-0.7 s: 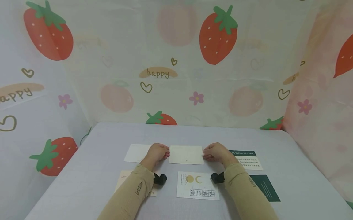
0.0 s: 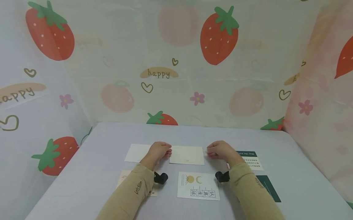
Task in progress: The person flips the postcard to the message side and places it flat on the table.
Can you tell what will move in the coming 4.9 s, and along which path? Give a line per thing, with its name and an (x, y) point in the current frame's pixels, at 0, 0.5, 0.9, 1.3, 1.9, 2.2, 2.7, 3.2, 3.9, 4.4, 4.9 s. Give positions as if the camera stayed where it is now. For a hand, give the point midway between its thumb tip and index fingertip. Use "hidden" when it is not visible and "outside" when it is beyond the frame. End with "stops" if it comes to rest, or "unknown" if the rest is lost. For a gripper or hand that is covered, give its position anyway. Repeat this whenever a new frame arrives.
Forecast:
left hand: (169, 145) (173, 144) (182, 145) (191, 146) (205, 149) (209, 151) (216, 154) (219, 154) stops
right hand: (203, 147) (212, 146) (221, 146) (231, 147) (245, 149) (248, 151) stops

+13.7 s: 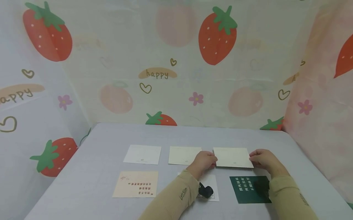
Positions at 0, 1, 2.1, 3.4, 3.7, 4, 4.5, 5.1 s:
left hand: (212, 155) (212, 156) (211, 155) (209, 150) (209, 150) (208, 153) (213, 164) (221, 176)
right hand: (242, 154) (241, 155) (242, 153) (244, 151) (249, 153) (254, 157) (262, 169) (262, 174)

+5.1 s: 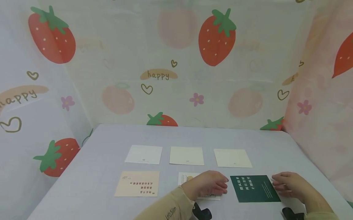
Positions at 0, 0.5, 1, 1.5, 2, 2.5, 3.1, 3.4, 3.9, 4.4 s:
dark green postcard: (254, 188) (253, 189) (252, 189) (253, 188) (252, 188) (252, 187) (252, 185) (252, 183) (250, 179) (249, 176)
left hand: (222, 176) (224, 175) (224, 175) (224, 175) (224, 176) (225, 177) (227, 181) (226, 178) (225, 174) (223, 170)
right hand: (262, 173) (262, 174) (260, 174) (260, 176) (261, 178) (261, 177) (261, 174) (261, 173) (261, 169) (260, 166)

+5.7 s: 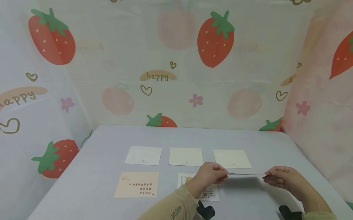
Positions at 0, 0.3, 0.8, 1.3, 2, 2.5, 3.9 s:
dark green postcard: (247, 175) (248, 174) (248, 174) (246, 175) (248, 176) (249, 181) (246, 185)
left hand: (222, 169) (222, 169) (222, 170) (220, 169) (221, 171) (223, 178) (222, 182)
right hand: (259, 168) (258, 170) (257, 170) (257, 174) (259, 175) (260, 178) (258, 183)

